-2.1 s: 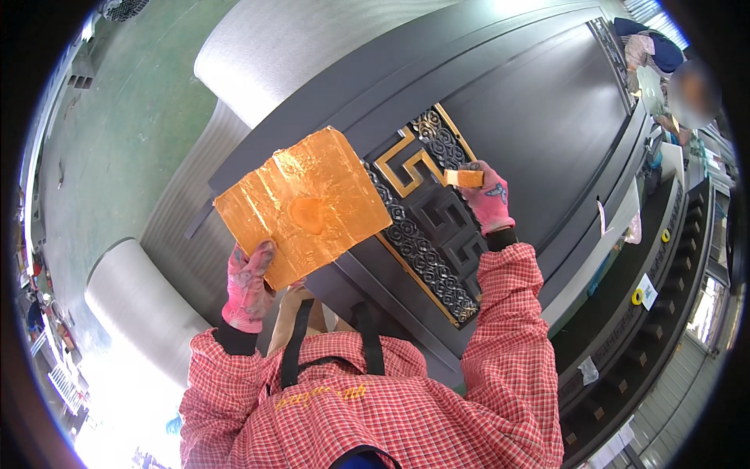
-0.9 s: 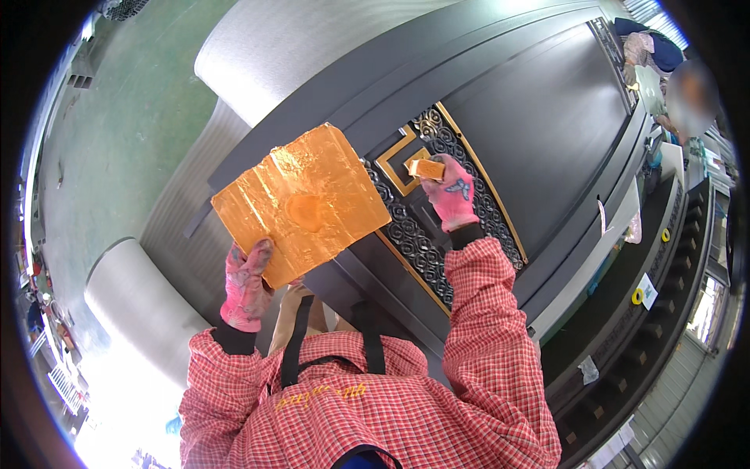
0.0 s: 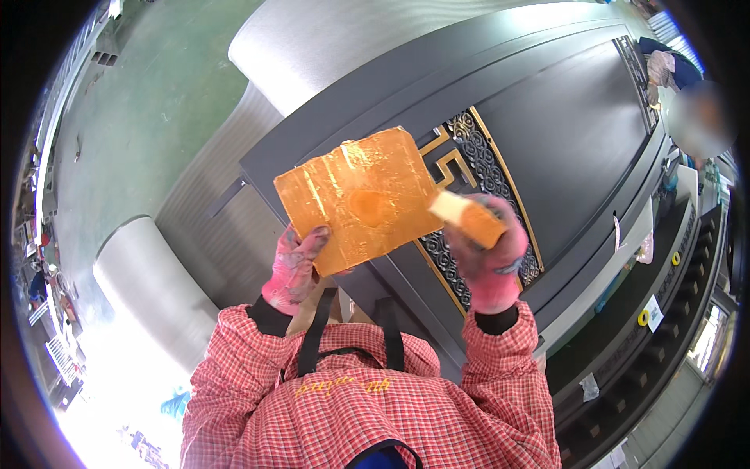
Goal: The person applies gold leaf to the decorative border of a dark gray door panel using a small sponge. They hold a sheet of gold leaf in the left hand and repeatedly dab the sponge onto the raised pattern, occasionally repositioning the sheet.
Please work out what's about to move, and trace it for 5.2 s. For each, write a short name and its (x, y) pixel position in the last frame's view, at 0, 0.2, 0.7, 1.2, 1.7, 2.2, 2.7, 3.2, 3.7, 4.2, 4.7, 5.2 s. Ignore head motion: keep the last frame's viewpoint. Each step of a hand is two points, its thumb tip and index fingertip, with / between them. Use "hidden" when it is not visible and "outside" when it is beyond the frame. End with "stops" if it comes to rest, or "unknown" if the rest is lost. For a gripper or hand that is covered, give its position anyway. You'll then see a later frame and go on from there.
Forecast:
gold-coated rectangular sheet: (359, 199) (372, 208) (341, 193) (336, 186) (341, 184) (335, 183) (331, 185) (310, 182) (292, 192) (288, 195) (296, 197) (294, 206)
small gold-stained sponge: (468, 219) (424, 240) (492, 217) (484, 196) (458, 214) (456, 213) (465, 223) (468, 222) (404, 181) (401, 189) (419, 219) (406, 186)
left hand: (321, 228)/(323, 211) (338, 234)/(342, 217) (302, 224)/(305, 205) (296, 214)/(300, 201) (301, 210)/(305, 199) (299, 213)/(302, 198) (293, 214)/(295, 202) (278, 215)/(279, 199) (262, 227)/(264, 211) (259, 231)/(260, 216) (266, 234)/(269, 218) (263, 241)/(266, 224)
right hand: (446, 221)/(471, 198) (419, 251)/(434, 222) (479, 219)/(496, 212) (473, 198)/(485, 191) (451, 216)/(464, 208) (450, 216)/(462, 208) (459, 225)/(472, 217) (462, 226)/(473, 213) (410, 187)/(408, 167) (407, 195)/(403, 175) (428, 224)/(420, 205) (412, 194)/(409, 171)

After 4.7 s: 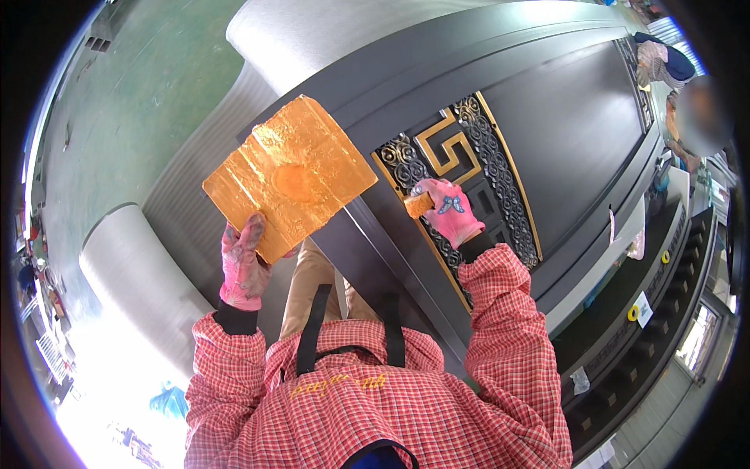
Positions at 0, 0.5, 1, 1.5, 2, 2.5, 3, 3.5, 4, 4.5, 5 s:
gold-coated rectangular sheet: (289, 177) (287, 186) (281, 175) (296, 207) (327, 255) (341, 278) (354, 293) (362, 296) (350, 289) (367, 282) (362, 282)
small gold-stained sponge: (418, 205) (406, 169) (400, 174) (418, 207) (436, 235) (449, 259) (462, 283) (471, 304) (494, 304) (541, 341) (477, 353)
left hand: (255, 217)/(258, 201) (252, 224)/(255, 206) (244, 212)/(249, 195) (262, 249)/(265, 227) (299, 298)/(293, 270) (315, 319)/(307, 292) (328, 332)/(319, 304) (334, 336)/(325, 308) (323, 332)/(311, 301) (331, 321)/(326, 283) (323, 307)/(328, 276)
right hand: (427, 210)/(419, 190) (411, 178)/(409, 154) (408, 179)/(403, 159) (426, 213)/(421, 192) (442, 237)/(435, 220) (455, 264)/(451, 249) (466, 282)/(462, 272) (476, 302)/(471, 294) (490, 306)/(498, 297) (530, 343)/(549, 333) (463, 355)/(487, 345)

